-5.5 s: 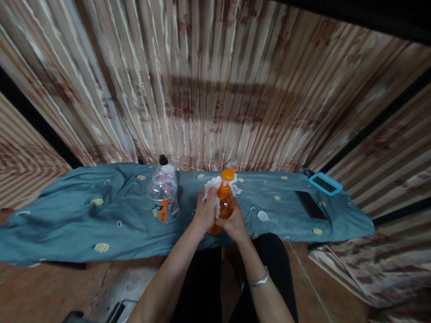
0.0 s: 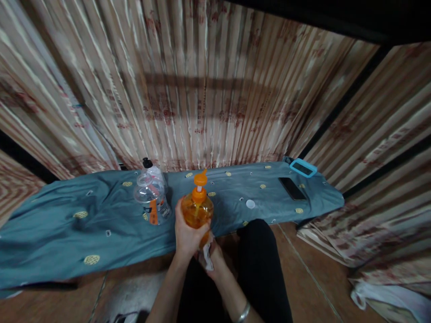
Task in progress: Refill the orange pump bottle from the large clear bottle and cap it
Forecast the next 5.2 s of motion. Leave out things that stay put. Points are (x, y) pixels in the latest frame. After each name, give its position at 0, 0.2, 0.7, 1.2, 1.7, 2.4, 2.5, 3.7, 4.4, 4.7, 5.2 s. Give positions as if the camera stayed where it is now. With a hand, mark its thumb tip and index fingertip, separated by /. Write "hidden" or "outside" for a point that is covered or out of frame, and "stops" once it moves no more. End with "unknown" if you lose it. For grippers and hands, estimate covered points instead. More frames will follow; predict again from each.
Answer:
orange pump bottle: (197, 209) (197, 198) (197, 186) (198, 186) (206, 174) (234, 164) (234, 165) (231, 167) stops
white tissue: (207, 257) (211, 248) (217, 228) (223, 209) (219, 213) (219, 213) (219, 213) (212, 205) (203, 216) (208, 216) (208, 216)
large clear bottle with orange handle: (152, 198) (152, 198) (152, 198) (152, 198) (152, 198) (152, 198) (152, 198) (152, 197) (168, 200) (169, 199) (171, 198)
left hand: (207, 218)/(185, 197) (208, 206)/(187, 187) (208, 194)/(187, 178) (211, 198)/(183, 180) (210, 189)/(198, 176) (241, 183)/(225, 169) (241, 184)/(225, 169) (168, 208)/(144, 199) (178, 211)/(165, 204) unknown
right hand: (197, 231)/(195, 229) (210, 229)/(208, 228) unknown

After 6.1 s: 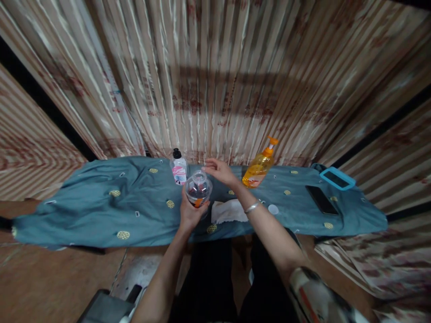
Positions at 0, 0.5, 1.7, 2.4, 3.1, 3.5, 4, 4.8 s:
small clear bottle with pink label: (179, 170) (182, 171) (241, 195) (237, 196) (238, 195) (239, 196) (241, 196) (242, 196)
black bottle cap: (176, 153) (182, 156) (248, 184) (244, 182) (242, 184) (242, 183) (249, 183) (252, 182)
left hand: (208, 201)/(188, 183) (208, 201)/(190, 184) (248, 203)/(237, 186) (245, 203)/(237, 193) (245, 203)/(237, 193) (245, 204)/(236, 195) stops
right hand: (200, 168)/(201, 162) (175, 153)/(176, 147) (239, 188)/(239, 179) (240, 185)/(240, 175) (251, 185)/(251, 177) (249, 186)/(251, 178) (244, 187)/(243, 178) (246, 186)/(244, 177)

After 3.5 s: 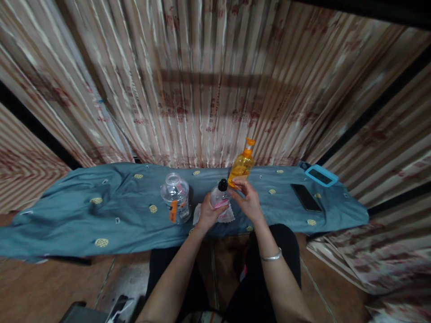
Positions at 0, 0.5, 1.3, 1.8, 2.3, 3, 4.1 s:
large clear bottle with orange handle: (176, 197) (176, 197) (176, 197) (176, 197) (176, 197) (176, 196) (239, 249)
black bottle cap: (223, 185) (224, 184) (226, 184) (246, 197) (242, 206) (241, 206) hidden
left hand: (226, 205)/(218, 197) (227, 206)/(219, 197) (228, 207)/(220, 198) (227, 208)/(217, 194) (228, 210)/(209, 186) (187, 204)/(165, 188) (224, 273)/(224, 219)
right hand: (227, 187)/(229, 179) (221, 188)/(221, 180) (222, 188)/(221, 179) (239, 196)/(241, 190) (237, 204)/(239, 197) (237, 240)/(241, 231) (262, 269)/(248, 260)

